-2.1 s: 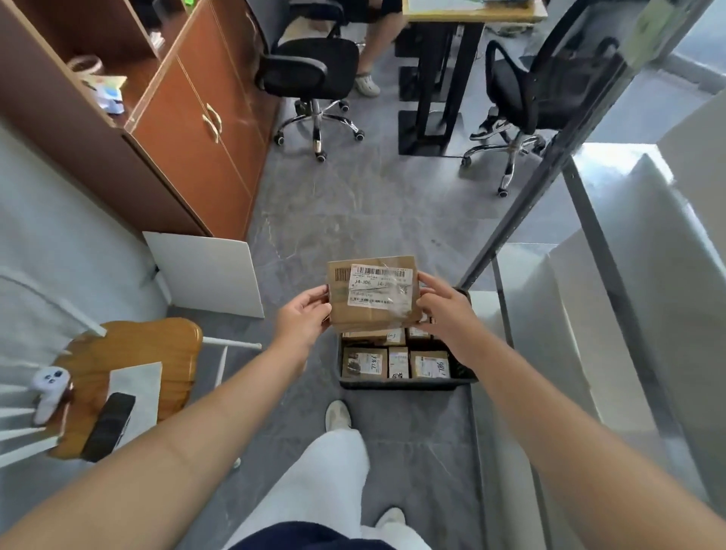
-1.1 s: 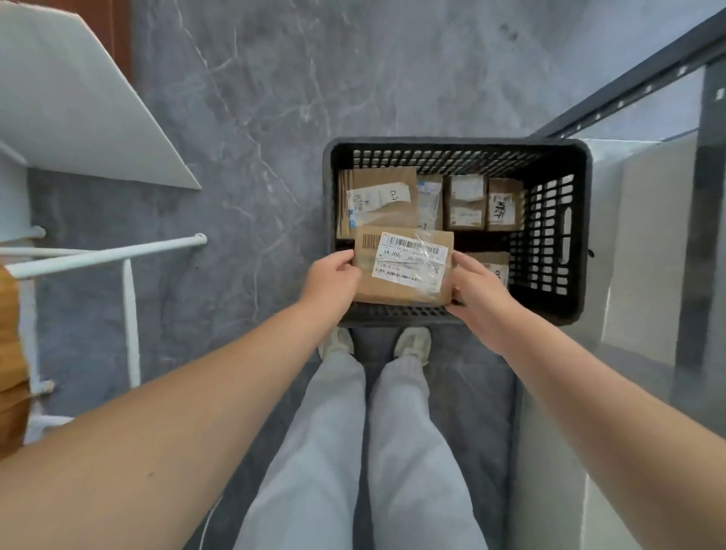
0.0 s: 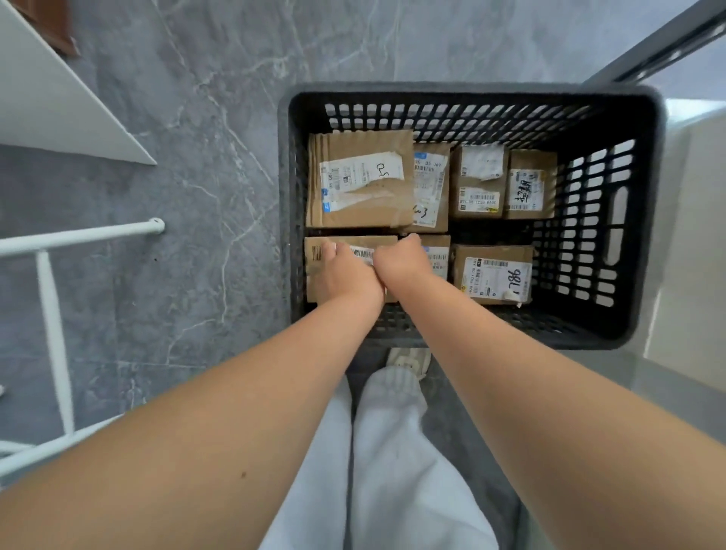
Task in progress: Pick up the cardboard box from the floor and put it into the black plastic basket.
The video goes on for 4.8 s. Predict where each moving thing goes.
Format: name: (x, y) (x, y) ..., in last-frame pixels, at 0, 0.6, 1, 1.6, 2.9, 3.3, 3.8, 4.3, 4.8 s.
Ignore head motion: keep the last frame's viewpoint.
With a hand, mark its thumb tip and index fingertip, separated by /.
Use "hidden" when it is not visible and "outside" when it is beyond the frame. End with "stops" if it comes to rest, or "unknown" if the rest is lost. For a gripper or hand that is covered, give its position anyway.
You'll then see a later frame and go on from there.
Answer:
flat taped cardboard box with white barcode label: (349, 263) (356, 286) stops

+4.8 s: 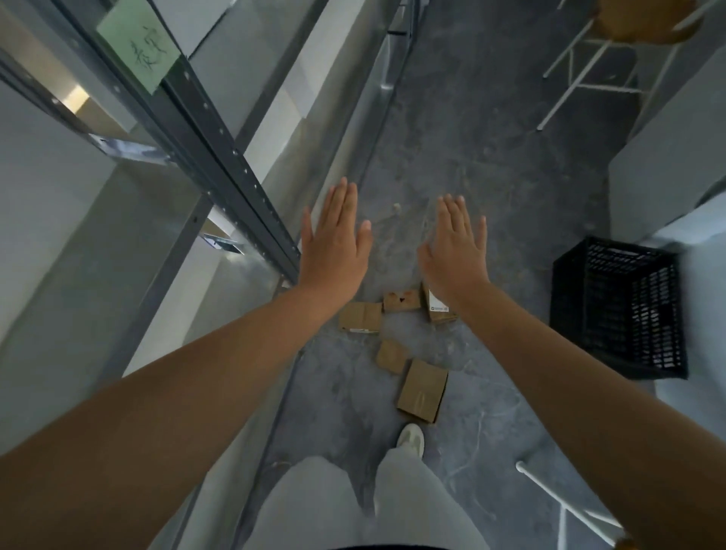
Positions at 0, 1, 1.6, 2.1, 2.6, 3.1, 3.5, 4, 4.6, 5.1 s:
long cardboard box with blue and purple marked labels: (361, 318) (361, 316) (370, 242) (345, 166) (143, 216) outside hidden hidden hidden hidden
left hand: (365, 219)/(350, 181) (340, 325)/(342, 326) (341, 250)/(350, 235) (282, 187)/(286, 144) outside outside unknown
right hand: (431, 241)/(446, 196) (379, 331)/(378, 329) (402, 255)/(387, 237) (418, 165)/(380, 143) (212, 177)/(169, 171) outside unknown

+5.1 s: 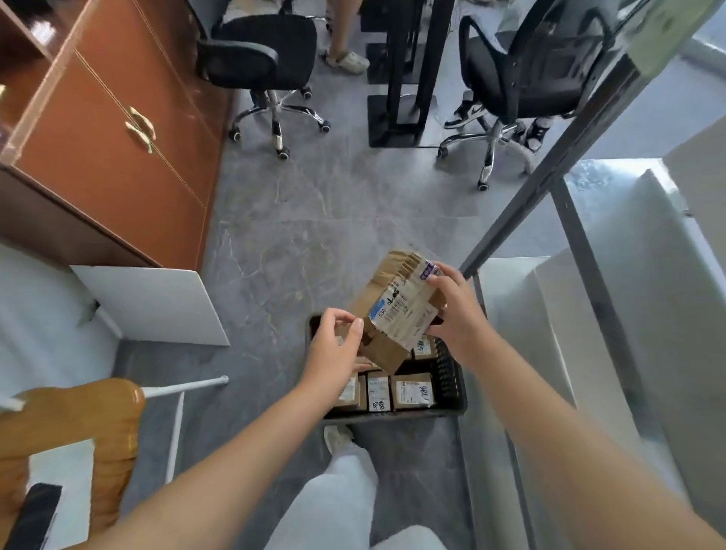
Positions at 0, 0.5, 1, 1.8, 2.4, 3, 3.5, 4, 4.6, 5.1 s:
long cardboard box with blue and purple marked labels: (397, 308) (400, 330) (382, 353) (376, 340) (403, 315) hidden hidden hidden hidden hidden
left hand: (358, 321)/(358, 321) (377, 337)/(380, 327) (368, 374)/(368, 360) (364, 348)/(358, 358) (328, 170)/(300, 144) outside unknown
right hand: (430, 280)/(422, 268) (422, 309)/(404, 312) (391, 346)/(395, 340) (389, 344)/(397, 331) (385, 151)/(402, 118) outside unknown

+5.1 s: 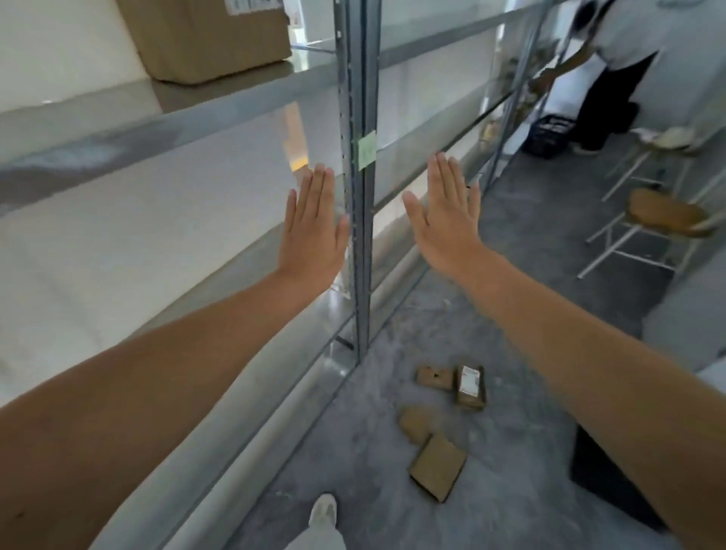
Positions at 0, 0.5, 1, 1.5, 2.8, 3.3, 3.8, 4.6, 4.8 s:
small cube-shaped cardboard box with handwritten label: (417, 423) (417, 423) (417, 423) (417, 423) (425, 393) (446, 262) (415, 202) (251, 244) (208, 281)
left hand: (340, 213)/(325, 170) (409, 197)/(407, 167) (459, 245)/(462, 221) (459, 281)/(458, 266) (414, 393)/(415, 390) (430, 259)/(433, 259) (393, 186)/(392, 197) (217, 295)/(212, 254) (180, 322)/(160, 298)
right hand: (411, 191)/(437, 157) (456, 230)/(488, 216) (500, 286)/(531, 281) (498, 314)/(515, 311) (433, 398)/(430, 397) (478, 248)/(463, 258) (444, 191)/(438, 207) (288, 247)/(271, 210) (250, 281)/(223, 248)

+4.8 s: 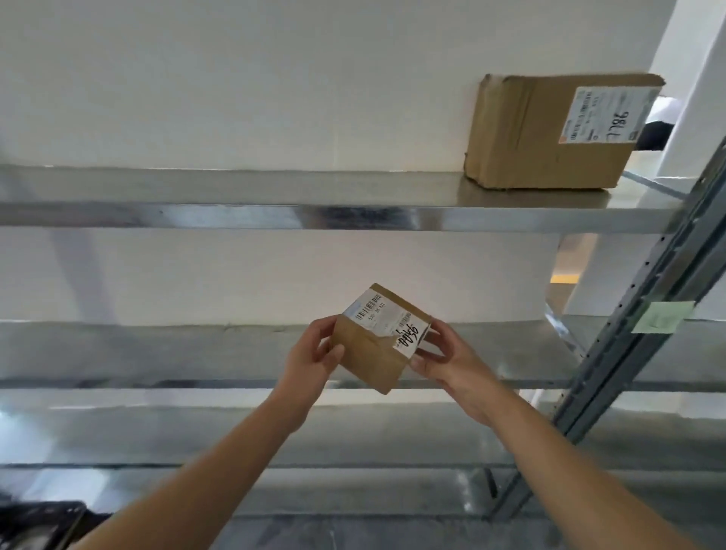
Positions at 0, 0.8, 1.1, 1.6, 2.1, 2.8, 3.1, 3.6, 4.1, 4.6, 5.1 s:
small cube-shaped cardboard box with handwritten label: (380, 338) outside outside outside outside outside outside outside outside hidden hidden
left hand: (342, 350)/(345, 325) outside outside outside outside outside outside outside outside outside outside
right hand: (402, 364)/(412, 320) outside outside outside outside outside outside outside outside outside outside

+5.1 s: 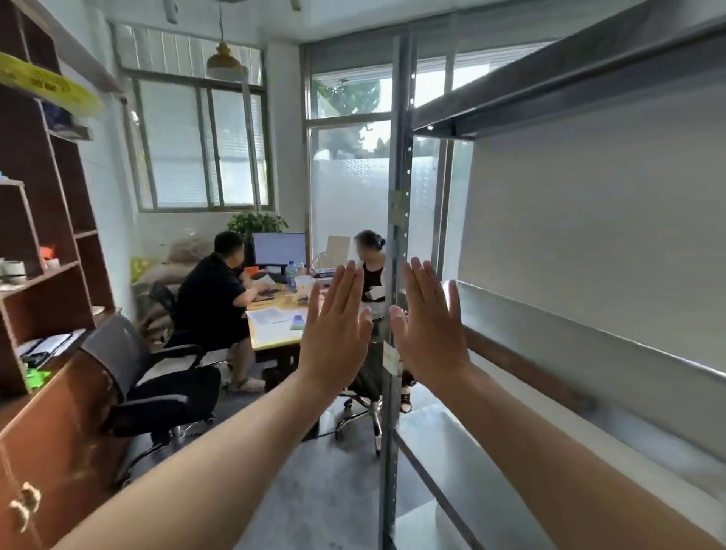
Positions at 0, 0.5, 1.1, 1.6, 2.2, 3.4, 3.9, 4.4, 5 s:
left hand: (363, 311)/(356, 272) (453, 362)/(456, 307) unknown
right hand: (394, 305)/(409, 261) (498, 352)/(541, 299) unknown

